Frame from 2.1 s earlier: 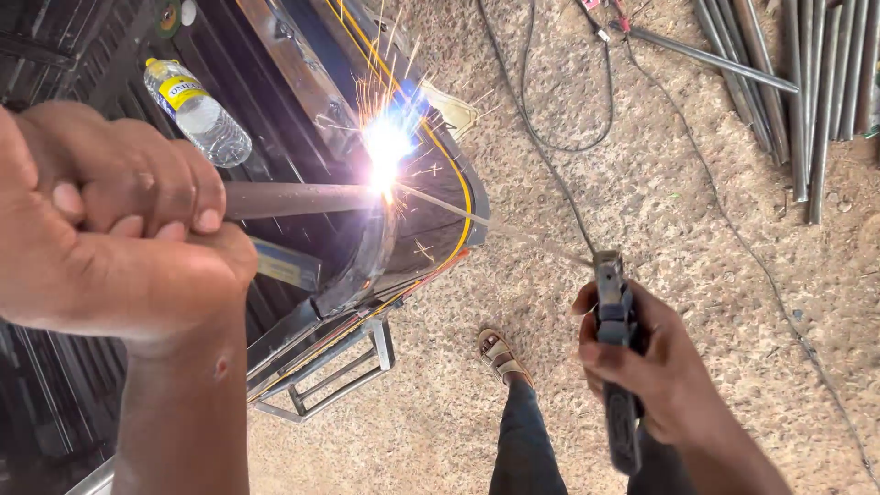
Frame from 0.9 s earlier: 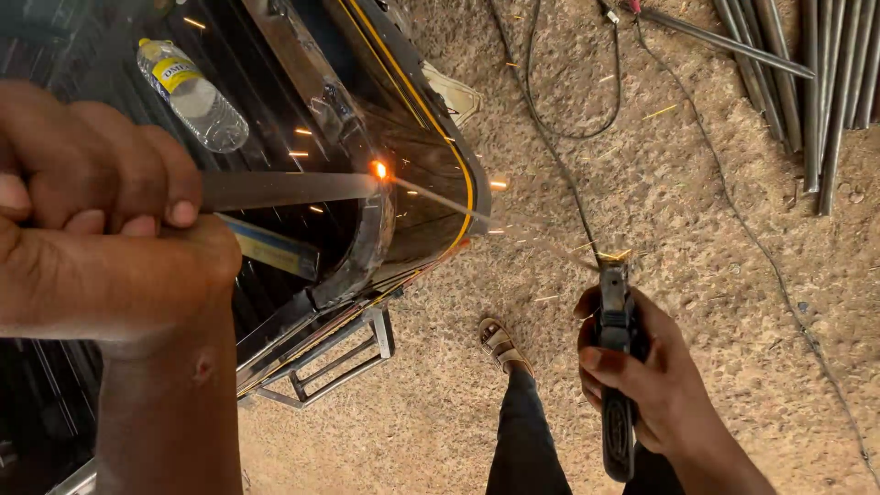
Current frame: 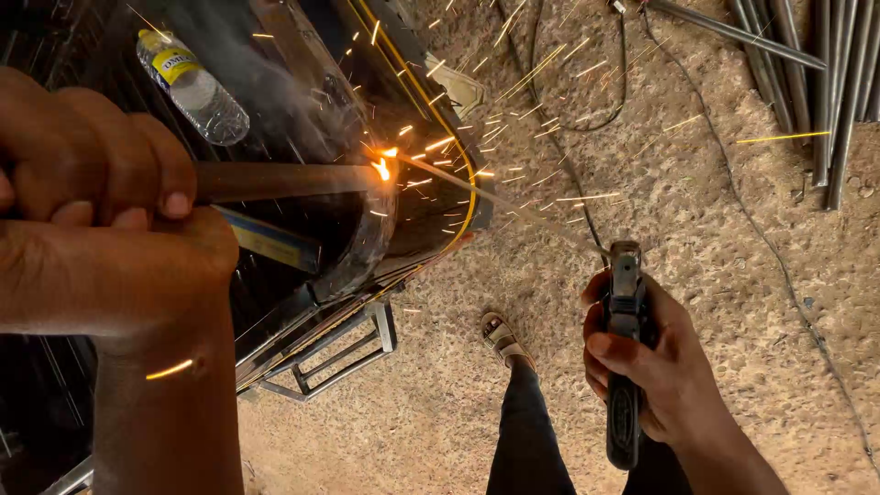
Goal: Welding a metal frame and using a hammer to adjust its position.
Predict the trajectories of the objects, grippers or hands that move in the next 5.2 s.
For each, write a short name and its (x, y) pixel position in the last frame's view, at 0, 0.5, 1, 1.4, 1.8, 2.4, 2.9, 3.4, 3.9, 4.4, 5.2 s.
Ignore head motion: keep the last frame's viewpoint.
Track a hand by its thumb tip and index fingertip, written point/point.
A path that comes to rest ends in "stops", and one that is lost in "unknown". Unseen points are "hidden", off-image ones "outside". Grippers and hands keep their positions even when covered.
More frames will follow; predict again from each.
steel hammer: (234, 182) (232, 181) (233, 180) (240, 228) (229, 237) (230, 229) (227, 228) (224, 231) (229, 233) (225, 230) (217, 215)
black electrode holder with welding rod: (624, 337) (615, 335) (627, 346) (540, 435) (519, 438) (526, 430) (526, 428) (516, 436) (514, 434) (522, 431) (523, 422)
left hand: (58, 159)/(82, 231) (93, 191)/(106, 205) (73, 171)/(94, 217) (54, 243)/(89, 279) (94, 251)/(93, 283) (139, 239)/(92, 276) (88, 211)/(79, 268) (67, 228)/(69, 281) (151, 244)/(97, 285) (78, 217)/(80, 288) (128, 223)/(94, 266)
right hand: (596, 342)/(587, 296) (584, 338)/(579, 295) (582, 352)/(597, 296) (509, 431)/(525, 396) (489, 437)/(502, 397) (500, 431)/(504, 391) (502, 430)/(504, 392) (488, 435)/(498, 404) (484, 438)/(498, 397) (493, 429)/(504, 398) (492, 424)/(503, 393)

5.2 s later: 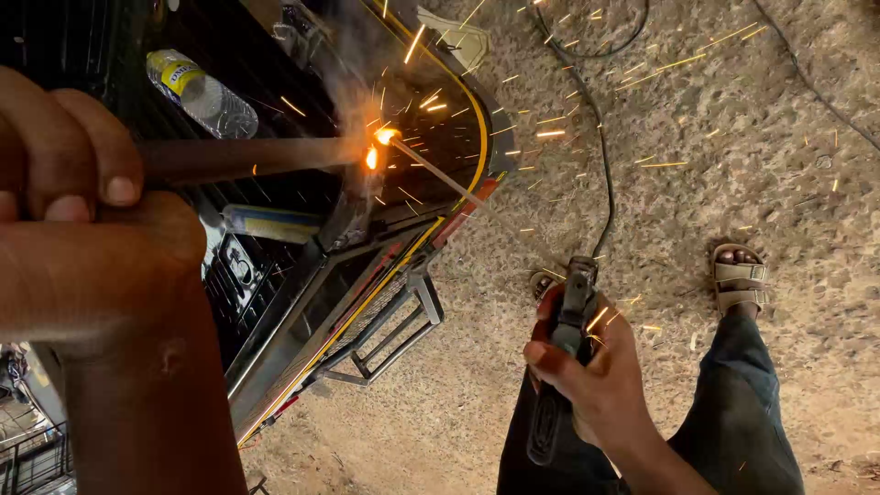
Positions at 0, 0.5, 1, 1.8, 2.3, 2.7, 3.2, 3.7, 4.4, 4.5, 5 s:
steel hammer: (187, 161) (187, 161) (187, 160) outside (332, 267) (293, 270) (360, 473) (313, 448) (213, 394) (207, 381) (209, 376)
black electrode holder with welding rod: (567, 344) (556, 346) (557, 341) outside outside outside outside outside (209, 320) (221, 316) (235, 297)
right hand: (530, 350)/(541, 318) (516, 354)/(530, 314) (519, 353)/(533, 312) outside outside outside outside outside/(394, 449) (213, 339)/(206, 296) (221, 327)/(219, 288) (231, 307)/(239, 272)

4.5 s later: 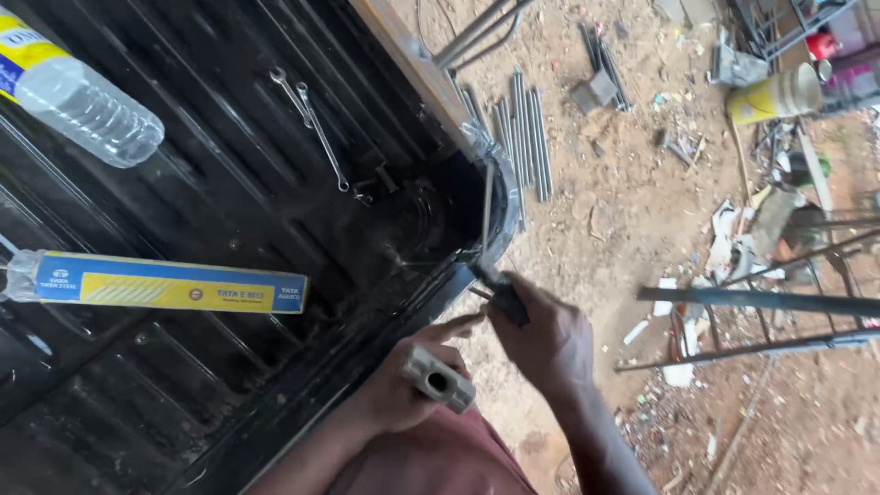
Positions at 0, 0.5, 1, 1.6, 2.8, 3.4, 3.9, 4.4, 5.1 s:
steel hammer: (439, 378) (422, 381) (426, 380) (421, 383) (424, 385) (423, 381) (452, 328) (503, 111) (537, 147)
black electrode holder with welding rod: (502, 294) (479, 287) (472, 285) (469, 287) (469, 284) (470, 281) (581, 314) (619, 393) (693, 354)
left hand: (457, 388)/(462, 383) (437, 385)/(446, 382) (431, 384)/(445, 383) (430, 389)/(439, 385) (435, 388)/(443, 377) (437, 380)/(438, 378) (474, 346)/(472, 332) (472, 172)/(474, 114) (516, 172)/(530, 125)
right hand: (488, 308)/(505, 272) (466, 299)/(485, 267) (459, 298)/(480, 266) (458, 306)/(474, 280) (457, 299)/(476, 269) (450, 294)/(472, 264) (548, 316)/(556, 302) (593, 384)/(600, 378) (674, 350)/(676, 347)

